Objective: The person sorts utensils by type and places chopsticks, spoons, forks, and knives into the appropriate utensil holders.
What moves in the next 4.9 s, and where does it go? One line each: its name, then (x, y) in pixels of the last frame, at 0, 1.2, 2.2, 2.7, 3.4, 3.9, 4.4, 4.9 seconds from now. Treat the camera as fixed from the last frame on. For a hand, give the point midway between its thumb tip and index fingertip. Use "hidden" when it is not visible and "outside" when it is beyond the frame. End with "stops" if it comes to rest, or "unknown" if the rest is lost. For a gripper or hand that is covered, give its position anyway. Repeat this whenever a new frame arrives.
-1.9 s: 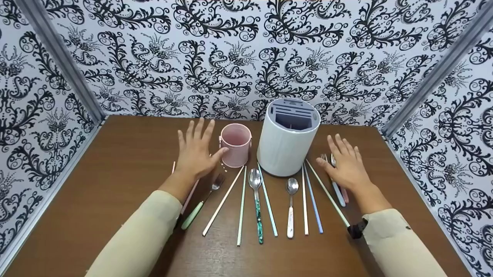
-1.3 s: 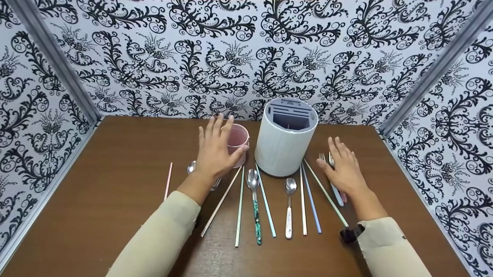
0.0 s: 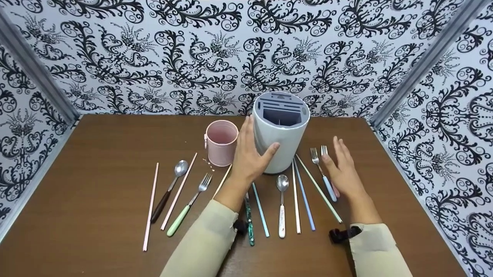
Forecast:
pink-handled fork: (330, 172) (330, 172) (330, 171) (330, 172) (332, 170) (336, 164) (337, 162) (340, 155)
left hand: (266, 131) (264, 140) (263, 141) unknown
right hand: (331, 148) (336, 154) (332, 179) (332, 181) (335, 181) (337, 173) (337, 170) (339, 161)

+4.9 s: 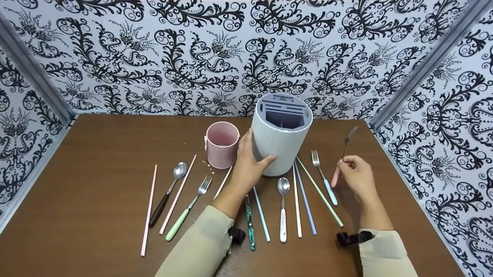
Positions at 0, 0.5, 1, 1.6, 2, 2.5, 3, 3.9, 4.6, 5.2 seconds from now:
pink-handled fork: (342, 158) (340, 150) (338, 134) (328, 117) (318, 107) (310, 96) (298, 94) (281, 103) (270, 110) (270, 110)
right hand: (341, 164) (337, 157) (334, 141) (324, 125) (314, 116) (305, 105) (291, 106) (279, 116) (279, 117) (288, 119)

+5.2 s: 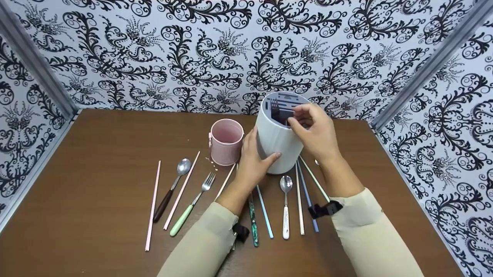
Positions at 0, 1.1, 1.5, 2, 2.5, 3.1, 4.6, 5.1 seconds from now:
blue-handled fork: (317, 162) (317, 162) (317, 162) (317, 162) (317, 162) (328, 173) stops
right hand: (293, 118) (322, 146) (323, 152) (325, 155) (326, 164) (327, 175) (329, 186) (330, 185)

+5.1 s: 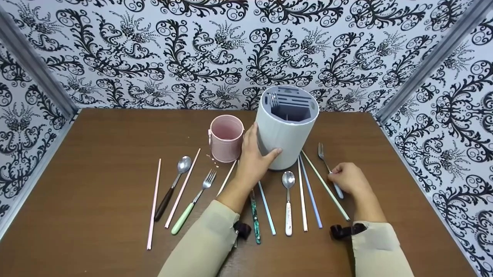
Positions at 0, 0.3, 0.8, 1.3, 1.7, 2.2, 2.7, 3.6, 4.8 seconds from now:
blue-handled fork: (330, 171) (330, 169) (331, 163) (332, 158) (333, 155) (336, 148) (337, 145) (321, 109) (298, 89)
right hand: (333, 180) (334, 177) (333, 170) (333, 165) (334, 161) (335, 157) (335, 152) (318, 119) (294, 99)

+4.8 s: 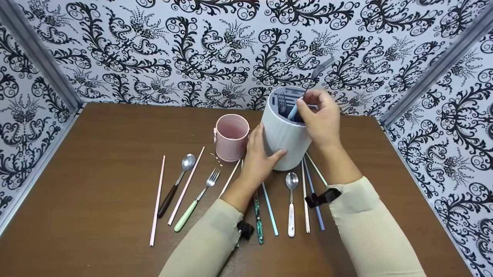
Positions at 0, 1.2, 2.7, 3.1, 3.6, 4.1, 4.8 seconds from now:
right hand: (302, 101) (294, 108) (314, 120) (318, 135) (315, 146) (314, 148) (317, 155)

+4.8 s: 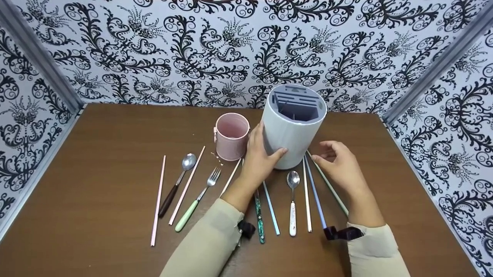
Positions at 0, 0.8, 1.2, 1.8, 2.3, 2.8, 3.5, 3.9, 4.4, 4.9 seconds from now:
pale green chopstick: (330, 185) (330, 185) (330, 185) (330, 186) (329, 187) (329, 187) (330, 184) (334, 178) (335, 169) (336, 160)
right hand: (318, 153) (323, 167) (323, 174) (323, 182) (325, 183) (325, 183) (327, 179) (331, 172) (336, 163) (338, 156)

